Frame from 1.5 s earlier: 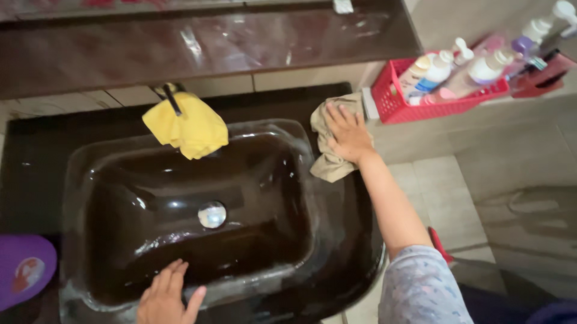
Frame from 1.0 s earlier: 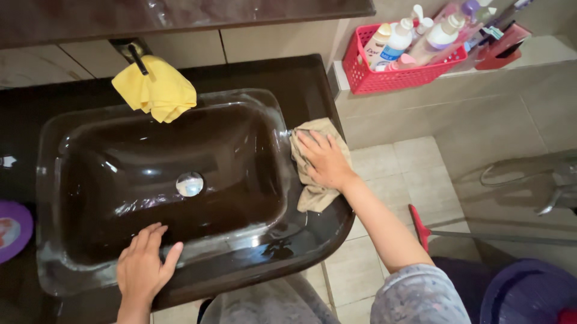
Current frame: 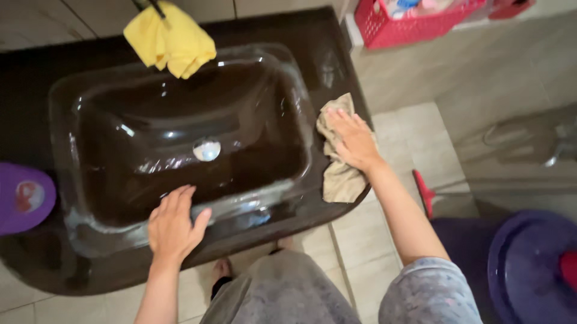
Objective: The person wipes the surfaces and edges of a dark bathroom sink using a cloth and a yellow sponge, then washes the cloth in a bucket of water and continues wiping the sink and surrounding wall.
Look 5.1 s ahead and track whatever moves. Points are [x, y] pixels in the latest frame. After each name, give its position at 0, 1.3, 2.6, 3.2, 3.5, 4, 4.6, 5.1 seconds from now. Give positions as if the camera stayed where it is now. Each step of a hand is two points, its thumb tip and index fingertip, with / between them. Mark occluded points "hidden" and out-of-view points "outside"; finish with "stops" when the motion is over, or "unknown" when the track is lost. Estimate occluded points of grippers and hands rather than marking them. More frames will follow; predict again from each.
beige cloth: [343, 151] [281, 246] [149, 286] [63, 256] [52, 227] [51, 171] [64, 129] [33, 155]
purple water dipper: [23, 198] [23, 198] [30, 190] outside outside outside outside outside
left hand: [208, 210]/[192, 187] [269, 292]/[267, 263] outside/[2, 263] outside outside outside outside outside
right hand: [338, 144]/[328, 116] [268, 245]/[281, 220] [148, 300]/[126, 280] [30, 282]/[51, 232] [15, 229]/[49, 186] [12, 152]/[50, 115] [27, 102]/[59, 66] outside

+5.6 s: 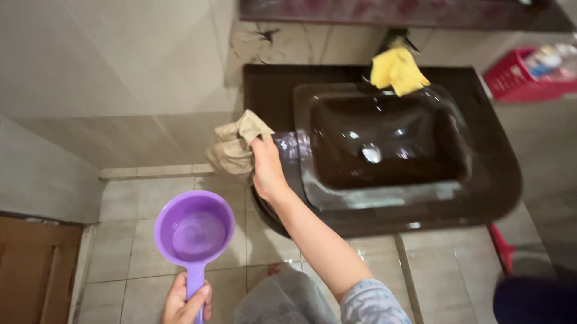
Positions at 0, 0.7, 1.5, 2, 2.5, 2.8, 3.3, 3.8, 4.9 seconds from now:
beige cloth: [239, 146] [351, 285] outside outside outside outside outside outside outside
purple water dipper: [195, 229] [329, 269] outside outside outside outside outside outside outside
left hand: [206, 286]/[203, 281] outside/[311, 306] outside outside outside outside outside outside outside
right hand: [250, 137]/[244, 126] [369, 299]/[370, 280] outside outside outside outside outside outside outside

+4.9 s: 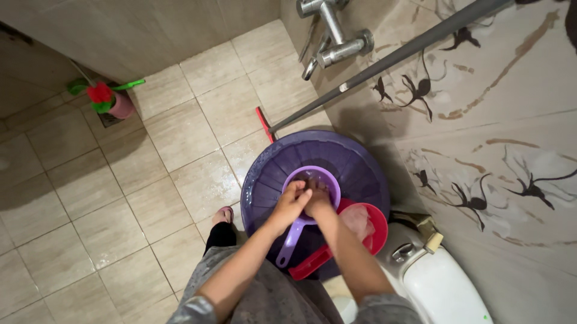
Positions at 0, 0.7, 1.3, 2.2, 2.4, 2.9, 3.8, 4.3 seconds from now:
beige cloth: [311, 189] [307, 185] [308, 179] hidden hidden [281, 204] outside outside
left hand: [310, 191]/[306, 184] [302, 175]/[312, 177] [299, 169]/[316, 173] [310, 171]/[317, 181] [313, 170]/[323, 176] [269, 185]/[279, 182] outside outside
right hand: [298, 197]/[299, 183] [295, 189]/[300, 174] [313, 172]/[309, 163] [319, 171]/[311, 169] [319, 174]/[311, 172] [285, 188]/[284, 174] outside outside

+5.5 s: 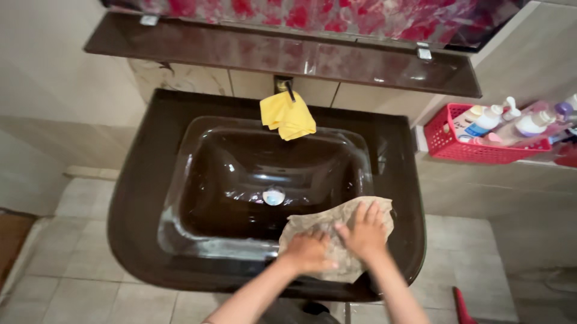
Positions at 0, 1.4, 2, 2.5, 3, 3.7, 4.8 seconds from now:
beige cloth: [335, 236] [346, 194] [332, 206] [314, 183] [310, 200] [251, 214] [271, 165]
left hand: [336, 267]/[327, 231] [345, 226]/[337, 219] [331, 232]/[318, 228] [310, 203]/[299, 185] [312, 226]/[301, 216] [241, 214]/[231, 208] [294, 176]/[270, 167]
right hand: [336, 222]/[363, 196] [345, 198]/[347, 167] [333, 208]/[338, 181] [310, 184]/[313, 160] [311, 208]/[314, 186] [243, 219]/[255, 197] [278, 170]/[265, 149]

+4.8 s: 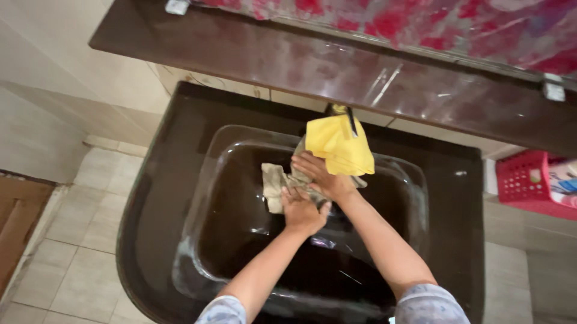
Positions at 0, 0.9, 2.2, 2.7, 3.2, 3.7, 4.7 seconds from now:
beige cloth: [302, 183] [336, 243] [244, 144] [221, 220] [246, 286] [369, 294] [373, 166]
left hand: [328, 203]/[300, 185] [333, 284]/[312, 266] [237, 165]/[224, 136] [208, 242]/[195, 218] [248, 312]/[236, 304] outside [356, 212]/[352, 195]
right hand: [309, 188]/[297, 162] [324, 259]/[335, 231] [247, 164]/[264, 130] [224, 245]/[244, 212] [283, 303]/[273, 281] [384, 302]/[374, 292] [344, 164]/[346, 142]

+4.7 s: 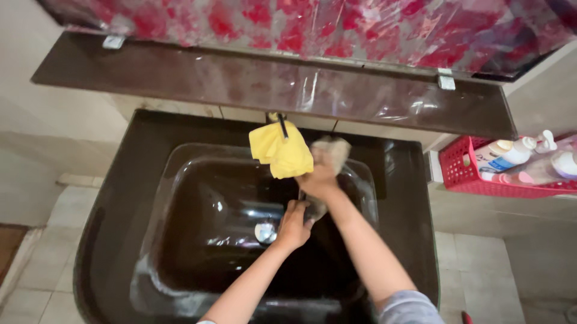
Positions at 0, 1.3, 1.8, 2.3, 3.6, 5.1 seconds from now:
beige cloth: [323, 173] [343, 164] [359, 180] [387, 204] [427, 279] [403, 205]
left hand: [312, 218]/[307, 202] [343, 203]/[336, 181] [384, 206]/[382, 183] [404, 244]/[403, 214] [403, 258]/[402, 255] [402, 236]/[400, 205]
right hand: [296, 174]/[296, 154] [315, 162]/[316, 141] [361, 160]/[357, 144] [401, 183]/[423, 169] [466, 305]/[467, 278] [403, 233]/[408, 209]

